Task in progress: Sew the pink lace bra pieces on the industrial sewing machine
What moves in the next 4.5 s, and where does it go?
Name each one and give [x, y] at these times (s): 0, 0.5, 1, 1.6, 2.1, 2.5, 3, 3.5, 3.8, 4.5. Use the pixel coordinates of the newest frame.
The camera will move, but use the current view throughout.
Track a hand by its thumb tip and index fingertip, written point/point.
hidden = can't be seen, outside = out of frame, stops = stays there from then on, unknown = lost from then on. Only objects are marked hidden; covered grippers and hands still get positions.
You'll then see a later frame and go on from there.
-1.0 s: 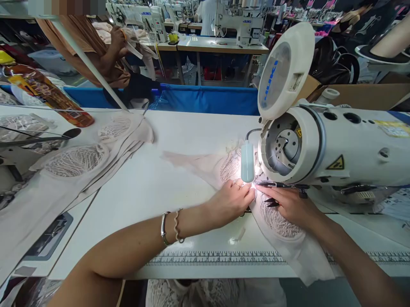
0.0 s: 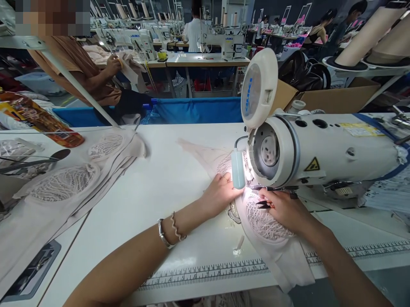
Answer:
pink lace bra piece: [247, 196] [252, 199] [251, 200] [245, 202] [246, 206] [236, 206] [228, 199] [224, 192] [220, 188] [219, 184]
small thread snips: [264, 205] [267, 199] [265, 204] [262, 204] [268, 206] [266, 211] [265, 212] [265, 212] [266, 212] [271, 216]
left hand: [234, 188]/[241, 189] [254, 217]/[250, 196] [243, 210]/[248, 195] [234, 194]/[242, 191] [249, 214]/[249, 211] [246, 205]/[245, 207] [241, 197]/[242, 202] [237, 195]/[241, 200] [237, 197]/[236, 206] [242, 207]/[251, 206]
right hand: [272, 204]/[259, 199] [265, 194]/[259, 193] [275, 201]/[251, 193] [272, 201]/[252, 191] [274, 203]/[252, 195] [274, 202]/[253, 202] [276, 203]/[251, 199] [273, 202]/[250, 200] [273, 201]/[252, 201] [265, 200]/[258, 210]

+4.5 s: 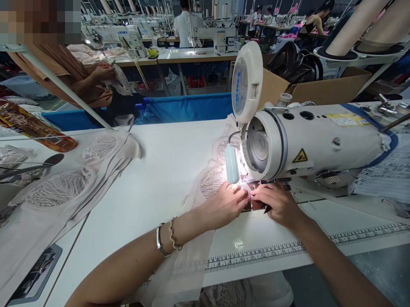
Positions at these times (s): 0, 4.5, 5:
pink lace bra piece: [215, 181] [215, 155] [215, 155]

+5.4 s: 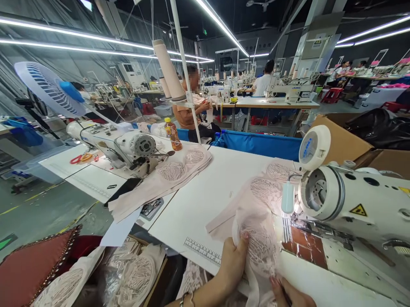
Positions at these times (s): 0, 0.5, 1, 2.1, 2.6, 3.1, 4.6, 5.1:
pink lace bra piece: [259, 256] [273, 266] [311, 283] [303, 284] [303, 281] [304, 282] [293, 266] [298, 260]
small thread snips: hidden [292, 285] [311, 247] [304, 245] [298, 245] [297, 246] [311, 280] [312, 264]
left hand: [248, 229]/[247, 243] [229, 201]/[233, 190] [298, 278]/[307, 258] [296, 258]/[294, 232] [293, 258]/[291, 238] [295, 256]/[293, 229] unknown

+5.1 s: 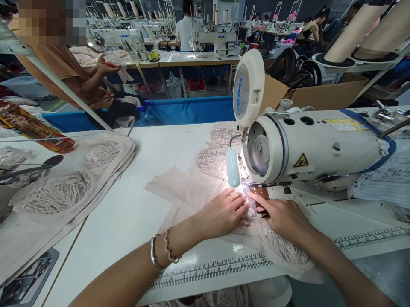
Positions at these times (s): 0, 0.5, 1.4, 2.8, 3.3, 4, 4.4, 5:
pink lace bra piece: [214, 157] [214, 157] [214, 157] [214, 157] [213, 149] [157, 167] [175, 221] outside
pink lace bra piece: [255, 225] [255, 220] [255, 215] [250, 202] stops
small thread snips: [265, 214] [264, 209] hidden [263, 200] [266, 235] [200, 178] [220, 226] outside
left hand: [253, 222]/[247, 211] [253, 230]/[244, 201] [251, 219]/[244, 199] [244, 202]/[241, 190] [207, 151]/[198, 148] [119, 131]/[136, 129] unknown
right hand: [272, 214]/[247, 193] [271, 207]/[247, 193] [265, 205]/[260, 197] [267, 195]/[248, 193] [263, 225]/[251, 222] [200, 157]/[201, 172] [213, 209]/[204, 227] outside

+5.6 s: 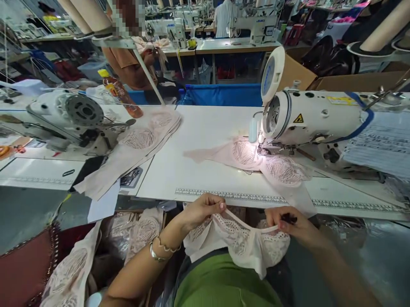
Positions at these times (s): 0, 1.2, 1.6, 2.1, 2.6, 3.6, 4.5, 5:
pink lace bra piece: [238, 239] [280, 240] [266, 233] [256, 224] [253, 223] [264, 235] stops
small thread snips: [288, 219] [297, 246] [285, 244] [307, 232] [299, 222] [295, 228] [296, 223] [290, 225]
left hand: [229, 205]/[217, 215] [283, 266]/[278, 232] [259, 226]/[256, 226] [235, 207]/[234, 209] [233, 206]/[232, 208] [266, 226]/[258, 235] [271, 220]/[263, 228] [270, 222]/[264, 227]
right hand: [279, 221]/[284, 234] [279, 236]/[282, 247] [279, 233]/[275, 241] [290, 222]/[293, 235] [285, 214]/[283, 220] [278, 221]/[280, 230] [279, 213]/[279, 223] [272, 213]/[274, 225]

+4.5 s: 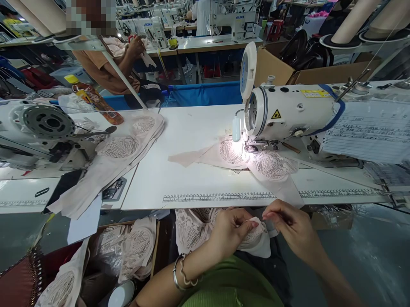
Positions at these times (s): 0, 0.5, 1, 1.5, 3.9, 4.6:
pink lace bra piece: [255, 237] [255, 237] [254, 238] [252, 238] [213, 217] [213, 217]
small thread snips: [282, 220] [276, 222] [267, 225] [271, 226] [267, 201] [264, 163]
left hand: [258, 219]/[252, 228] [258, 221]/[254, 227] [259, 220]/[258, 224] [258, 221]/[258, 228] [238, 182]/[238, 182] [236, 163]/[241, 164]
right hand: [265, 211]/[266, 222] [258, 213]/[262, 224] [266, 215]/[258, 220] [259, 215]/[257, 221] [264, 189]/[257, 188] [267, 158]/[256, 157]

